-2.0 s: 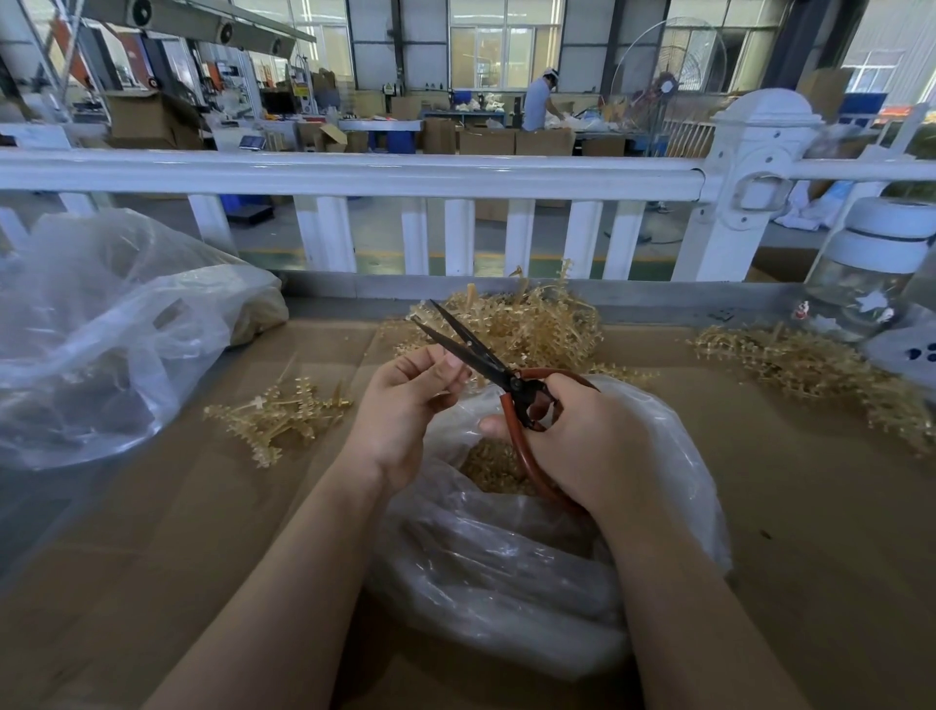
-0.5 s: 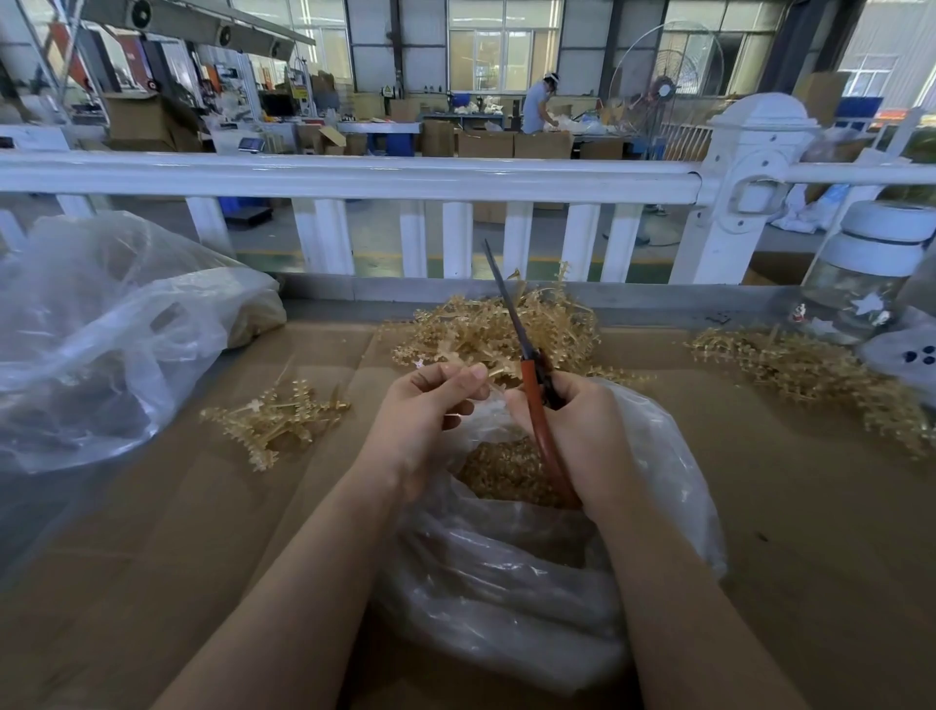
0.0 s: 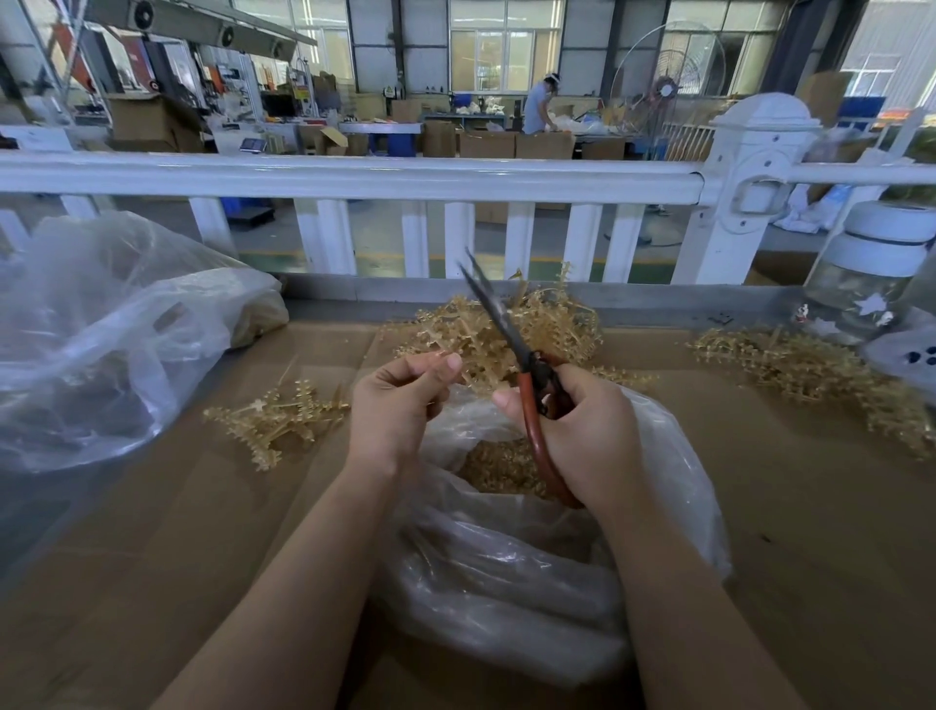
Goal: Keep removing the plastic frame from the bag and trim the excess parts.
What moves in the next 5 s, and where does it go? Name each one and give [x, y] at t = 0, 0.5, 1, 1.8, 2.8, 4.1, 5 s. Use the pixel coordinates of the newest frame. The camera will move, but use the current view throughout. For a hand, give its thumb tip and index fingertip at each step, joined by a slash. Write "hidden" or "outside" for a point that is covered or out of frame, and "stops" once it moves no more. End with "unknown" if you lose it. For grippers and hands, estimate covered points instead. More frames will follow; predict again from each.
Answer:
red-handled scissors: [532, 375] [518, 391] stops
gold plastic frame with stars: [462, 366] [471, 382] [473, 388] [464, 370] [459, 359] [473, 381] [480, 381]
left hand: [464, 359]/[457, 368] [461, 368]/[463, 370] [471, 376]/[468, 369] [469, 373]/[466, 364] [450, 356]/[456, 364] [467, 382]/[470, 381] [476, 376]/[480, 361]
right hand: [497, 389]/[520, 400] [480, 414]/[525, 402] [485, 412]/[531, 410] [481, 416]/[533, 421] [484, 409]/[518, 416] [487, 412]/[530, 403] [482, 418]/[524, 412]

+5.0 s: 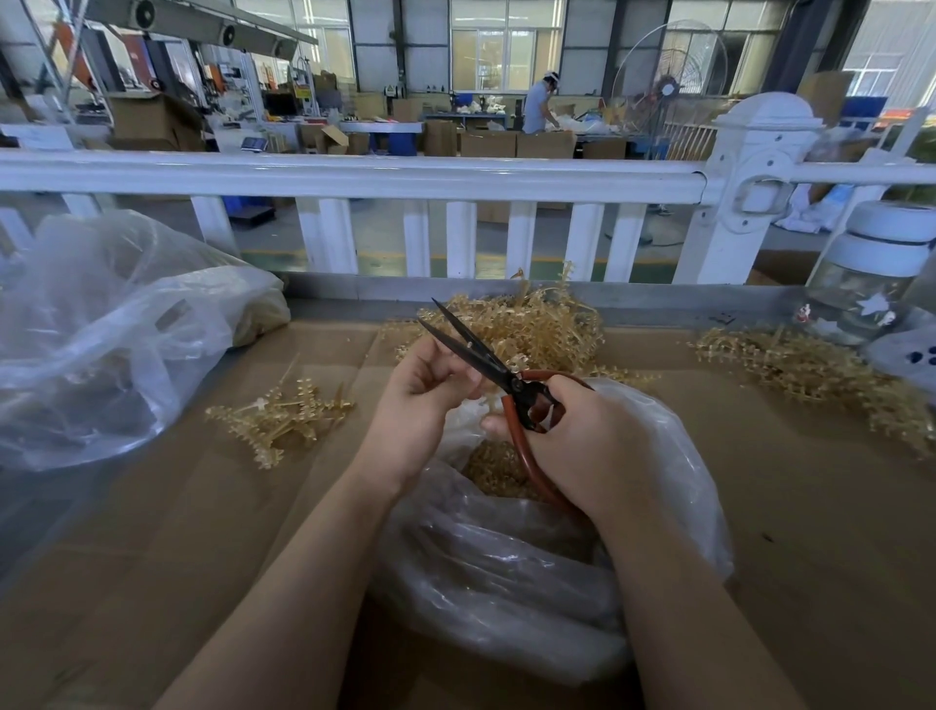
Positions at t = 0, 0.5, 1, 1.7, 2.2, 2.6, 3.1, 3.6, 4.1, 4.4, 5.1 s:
red-handled scissors: [519, 388] [520, 387] [519, 387] [554, 364] [545, 368] [563, 354] [578, 346] [589, 341] [570, 349] [583, 341] [521, 383]
gold plastic frame with stars: [480, 381] [472, 381] [473, 384] [474, 368] [475, 387] [490, 380] [512, 401] [495, 362] [508, 384] [487, 343] [438, 332]
left hand: [476, 376]/[480, 360] [456, 355]/[473, 353] [462, 357]/[482, 352] [425, 345]/[443, 350] [440, 346]/[455, 351] [456, 349]/[468, 355] [496, 427]/[499, 425] [486, 386]/[504, 399] [506, 404]/[522, 422] [491, 379]/[513, 383] [456, 361]/[456, 349]
right hand: [482, 417]/[524, 411] [483, 417]/[523, 404] [487, 411]/[528, 414] [522, 372]/[540, 404] [493, 387]/[513, 400] [505, 398]/[534, 390] [523, 393]/[547, 387] [546, 358]/[545, 376] [523, 377]/[529, 380] [537, 364]/[539, 364] [479, 422]/[522, 403]

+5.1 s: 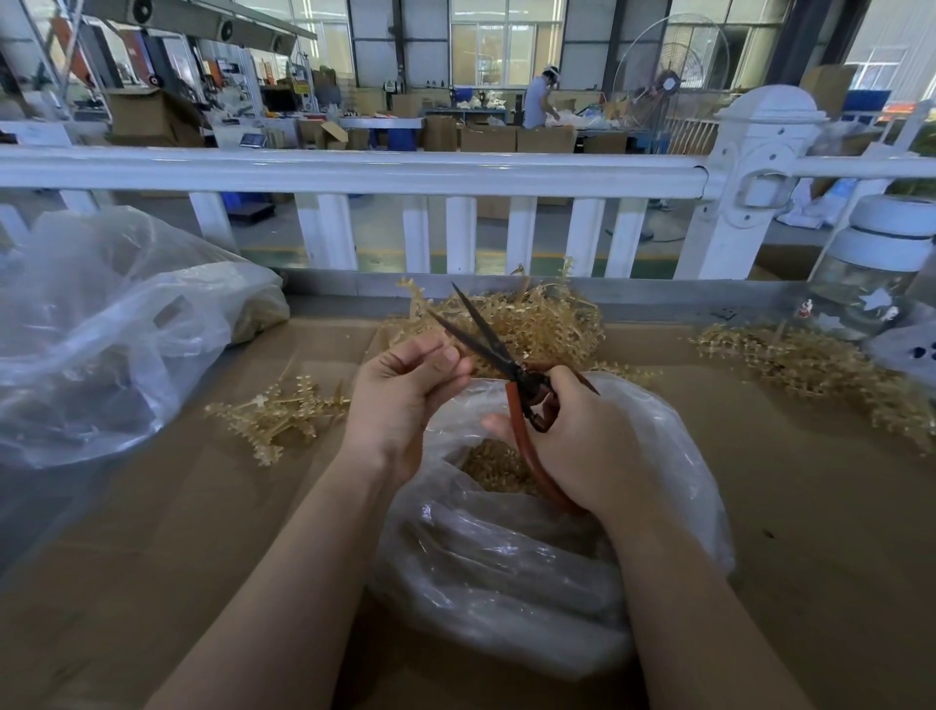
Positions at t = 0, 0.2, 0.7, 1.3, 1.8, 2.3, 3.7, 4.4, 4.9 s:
red-handled scissors: [522, 379] [515, 385] [515, 386] [519, 385] [518, 382] [527, 374] [545, 357] [517, 388] [514, 388]
gold plastic frame with stars: [439, 328] [438, 327] [441, 324] [441, 326] [444, 327] [447, 336] [476, 384] [428, 377] [432, 378]
left hand: [457, 357]/[457, 345] [464, 362]/[469, 353] [460, 358]/[469, 347] [463, 355]/[468, 343] [473, 360]/[480, 349] [462, 364]/[448, 350] [513, 390]/[514, 402] [465, 367]/[465, 365] [450, 364]/[471, 366]
right hand: [480, 418]/[523, 399] [475, 427]/[527, 405] [475, 425]/[520, 406] [474, 425]/[519, 403] [476, 422]/[523, 402] [492, 398]/[523, 408] [510, 386]/[510, 392] [480, 421]/[517, 395] [479, 424]/[515, 402]

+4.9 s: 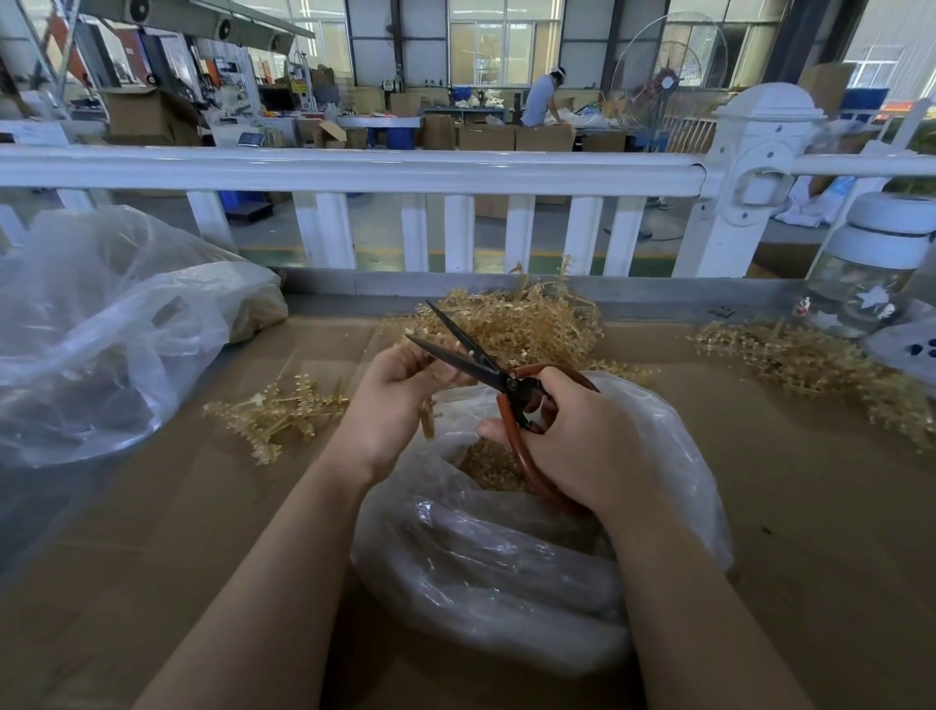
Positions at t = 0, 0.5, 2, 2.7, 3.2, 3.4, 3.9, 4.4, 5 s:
gold plastic frame with stars: [430, 376] [427, 374] [436, 375] [438, 377] [444, 383] [450, 384] [454, 391] stops
left hand: [448, 362]/[469, 364] [446, 356]/[465, 362] [451, 363]/[458, 369] [447, 349]/[449, 356] [447, 350]/[454, 358] [455, 358]/[464, 364] [459, 365]/[472, 359] [469, 363]/[474, 364] [441, 348]/[459, 343]
right hand: [477, 422]/[513, 400] [475, 419]/[511, 404] [476, 420]/[515, 397] [472, 421]/[513, 408] [484, 408]/[521, 396] [486, 404]/[526, 395] [478, 418]/[516, 401] [477, 418]/[511, 400] [499, 401]/[524, 412]

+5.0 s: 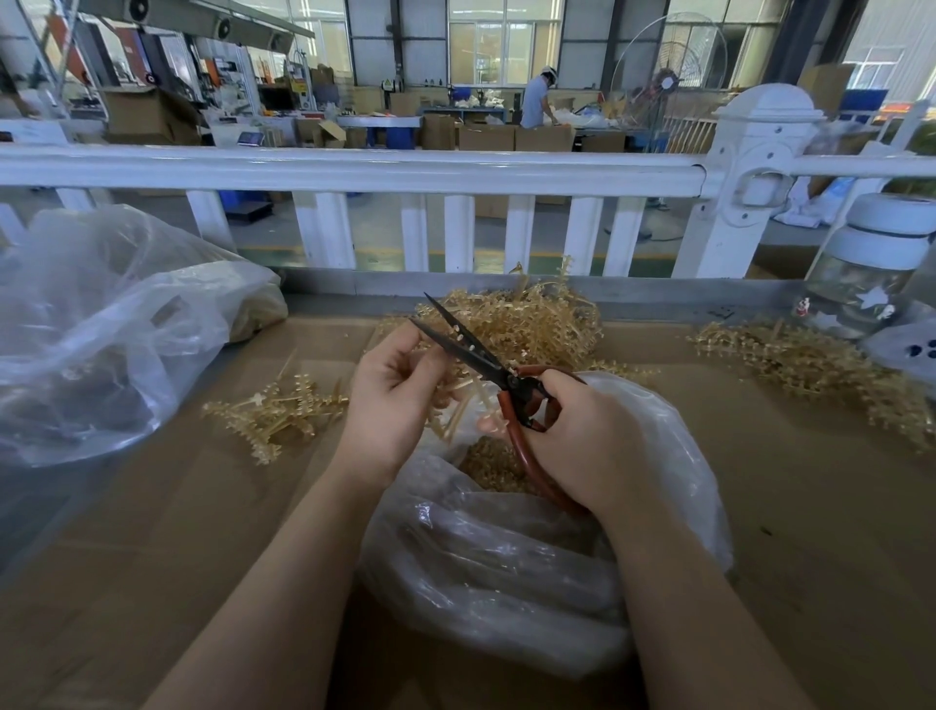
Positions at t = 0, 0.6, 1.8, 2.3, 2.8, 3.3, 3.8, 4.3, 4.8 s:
red-handled scissors: [513, 385] [518, 381] [519, 382] [518, 381] [517, 382] [527, 370] [569, 350] [584, 342] [586, 339]
gold plastic frame with stars: [458, 388] [461, 383] [472, 401] [470, 401] [465, 397] [488, 407] [507, 394] [508, 391] [501, 359]
left hand: [442, 348]/[460, 342] [446, 339]/[462, 347] [462, 355]/[478, 368] [461, 357]/[473, 372] [456, 354]/[463, 374] [491, 369]/[495, 388] [489, 369]/[469, 335] [505, 416]/[499, 405] [502, 400]/[480, 374]
right hand: [500, 400]/[525, 412] [488, 402]/[527, 418] [483, 409]/[524, 407] [484, 412]/[518, 403] [478, 413]/[518, 412] [489, 394]/[499, 400] [522, 376]/[525, 394] [535, 363]/[537, 381] [540, 355]/[541, 372]

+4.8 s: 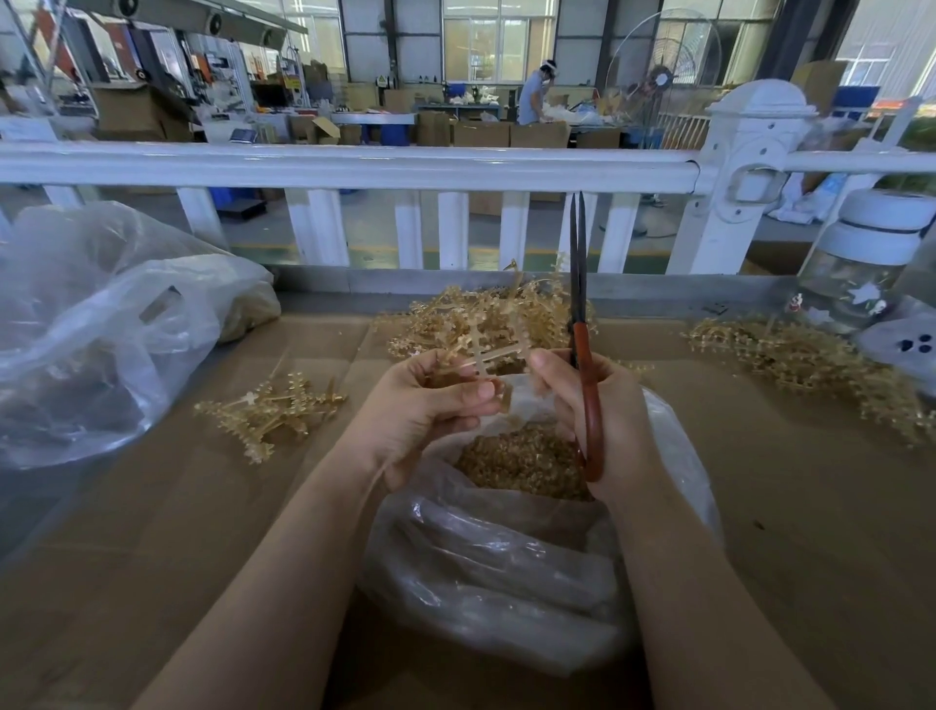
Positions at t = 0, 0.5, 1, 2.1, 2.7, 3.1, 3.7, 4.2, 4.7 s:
red-handled scissors: [579, 335] [550, 349] [509, 384] [508, 384] [510, 387] [513, 386] stops
gold plastic frame with stars: [494, 356] [445, 319] [411, 307] [408, 302] [410, 303] [422, 324] [436, 326] stops
left hand: [494, 397]/[473, 371] [451, 359]/[440, 342] [430, 350]/[423, 333] [434, 349]/[422, 331] [425, 347]/[421, 333] [434, 364]/[435, 355] [449, 354]/[446, 346] [455, 358]/[459, 349] [452, 356]/[460, 350]
right hand: [533, 352]/[535, 369] [507, 372]/[522, 386] [493, 391]/[516, 410] [498, 397]/[521, 411] [490, 398]/[516, 406] [485, 405]/[522, 395] [489, 401]/[532, 403] [487, 401]/[529, 402] [484, 399]/[535, 410]

